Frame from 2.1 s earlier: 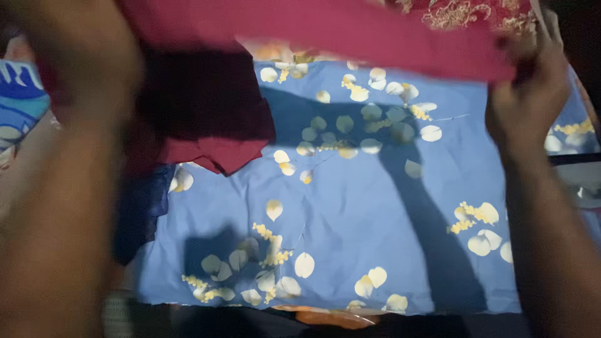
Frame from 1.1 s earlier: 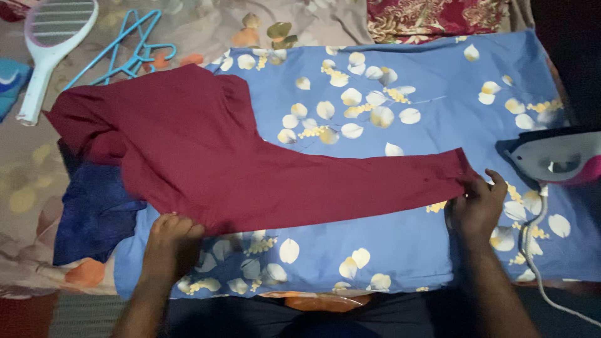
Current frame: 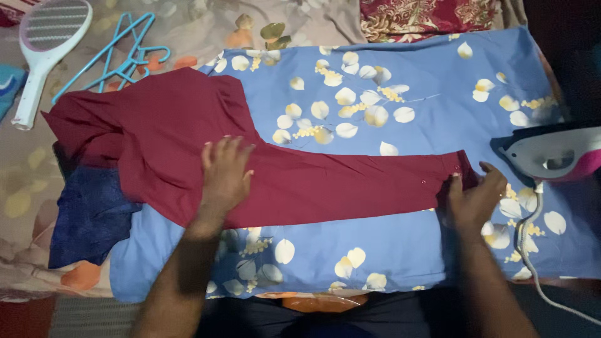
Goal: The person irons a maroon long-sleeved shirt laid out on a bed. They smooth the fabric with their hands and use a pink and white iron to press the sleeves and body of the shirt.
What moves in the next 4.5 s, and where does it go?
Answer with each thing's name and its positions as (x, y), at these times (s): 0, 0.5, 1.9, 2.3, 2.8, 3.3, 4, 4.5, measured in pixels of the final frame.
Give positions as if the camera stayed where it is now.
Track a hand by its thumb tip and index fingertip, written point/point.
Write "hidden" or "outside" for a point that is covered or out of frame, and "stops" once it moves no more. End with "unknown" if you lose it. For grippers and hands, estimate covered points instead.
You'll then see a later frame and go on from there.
left hand: (253, 174)/(250, 144) (282, 206)/(282, 161) (278, 155)/(276, 154) (259, 154)/(257, 150) (255, 160)/(253, 155) (256, 154)/(253, 148) (255, 150)/(252, 142) (257, 141)/(253, 141)
right hand: (455, 174)/(479, 165) (409, 188)/(420, 158) (428, 160)/(433, 150) (434, 162)/(441, 159) (448, 166)/(452, 155) (448, 163)/(455, 156) (447, 151)/(451, 146) (448, 149)/(455, 153)

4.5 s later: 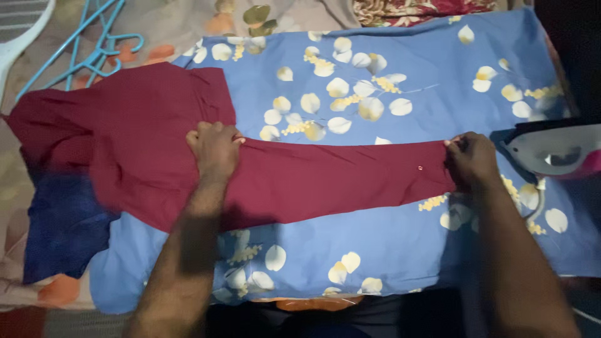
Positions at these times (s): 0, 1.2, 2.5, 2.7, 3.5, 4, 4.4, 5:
maroon long-sleeved shirt: (193, 153) (207, 155) (219, 152) (219, 151) (221, 152) stops
left hand: (243, 138)/(239, 137) (284, 176)/(291, 152) (328, 170)/(312, 137) (307, 160)/(287, 131) (306, 164)/(287, 133) (290, 225)/(277, 185) (273, 229)/(267, 217) (242, 239)/(242, 233)
right hand: (446, 143)/(453, 147) (451, 141)/(467, 149) (356, 155)/(365, 135) (357, 159)/(365, 132) (354, 163)/(357, 132) (354, 164)/(358, 131) (306, 163)/(303, 144) (281, 182)/(284, 144)

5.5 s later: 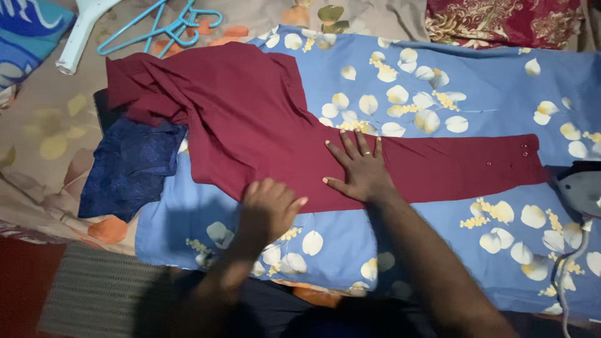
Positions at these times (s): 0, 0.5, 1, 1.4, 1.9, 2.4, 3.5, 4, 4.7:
left hand: (306, 205)/(290, 202) (347, 160)/(336, 132) (332, 147)/(321, 122) (321, 198)/(310, 162) (354, 169)/(347, 138) (344, 157)/(332, 131) stops
right hand: (324, 182)/(329, 141) (332, 182)/(333, 151) (325, 181)/(332, 145) (329, 175)/(329, 144) (332, 169)/(333, 139) (338, 173)/(340, 144) (491, 170)/(505, 165) (466, 148)/(495, 145) (463, 153)/(493, 138)

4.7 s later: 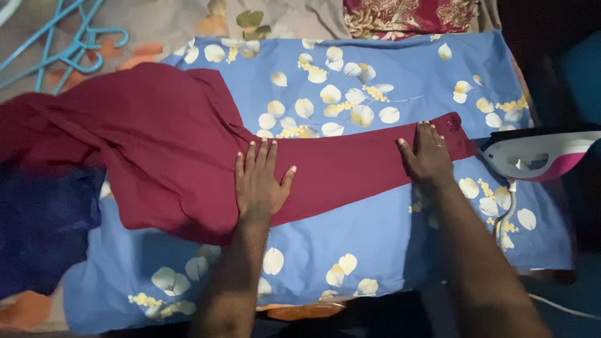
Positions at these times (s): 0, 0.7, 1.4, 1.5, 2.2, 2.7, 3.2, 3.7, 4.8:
left hand: (293, 168)/(271, 142) (291, 168)/(270, 141) (293, 169)/(271, 142) (292, 168)/(271, 142) (291, 172)/(270, 144) (291, 170)/(270, 142) (312, 179)/(293, 149) (202, 197)/(191, 175) (295, 175)/(279, 146)
right hand: (400, 140)/(422, 122) (314, 204)/(328, 168) (266, 244)/(281, 206) (268, 243)/(284, 207) (310, 178)/(307, 161) (357, 162)/(367, 132) stops

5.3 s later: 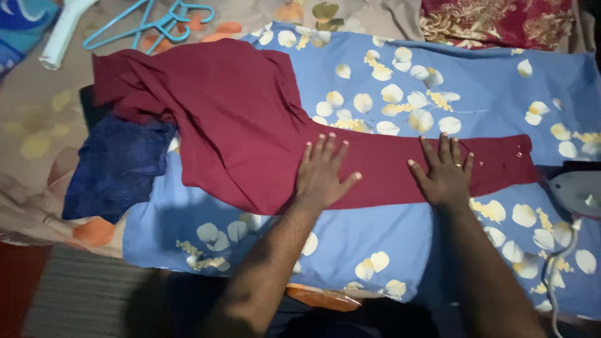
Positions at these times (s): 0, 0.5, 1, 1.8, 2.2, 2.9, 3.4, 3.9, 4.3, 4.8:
pink and white iron: (577, 191) (577, 191) outside (510, 250) (445, 248) (573, 267) (575, 269) (565, 265) (557, 260) (414, 207)
left hand: (359, 178)/(347, 142) (361, 175)/(348, 140) (359, 175)/(347, 141) (352, 171)/(343, 146) (337, 161)/(340, 156) (374, 189)/(371, 165) (443, 283)/(462, 249) (442, 281)/(459, 247) (402, 287)/(413, 246) (272, 213)/(270, 203)
right hand: (409, 163)/(424, 136) (424, 162)/(442, 145) (587, 212)/outside (485, 248)/(498, 241) (389, 265)/(415, 251) (553, 259)/(585, 261) (555, 250)/(593, 263) (555, 242)/(582, 262) (542, 242)/(555, 255) (403, 199)/(422, 178)

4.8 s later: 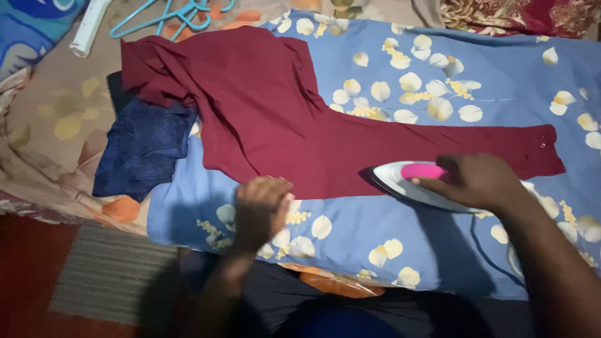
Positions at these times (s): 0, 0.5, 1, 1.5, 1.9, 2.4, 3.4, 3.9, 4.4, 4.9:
pink and white iron: (434, 185) (358, 179) (342, 184) (338, 183) (362, 181) (338, 186) (362, 175) (325, 179) (352, 176) (368, 172)
left hand: (290, 197)/(288, 187) (252, 180)/(249, 179) (279, 148)/(273, 141) (266, 144)/(268, 147) (263, 145)/(267, 150) (261, 143)/(267, 151) (254, 143)/(265, 153) stops
right hand: (420, 185)/(440, 165) (334, 184)/(355, 168) (319, 194)/(324, 172) (314, 195)/(318, 169) (340, 191)/(334, 163) (316, 200)/(319, 175) (338, 183)/(360, 167) (304, 191)/(323, 170) (327, 185)/(350, 168) (342, 176)/(362, 159)

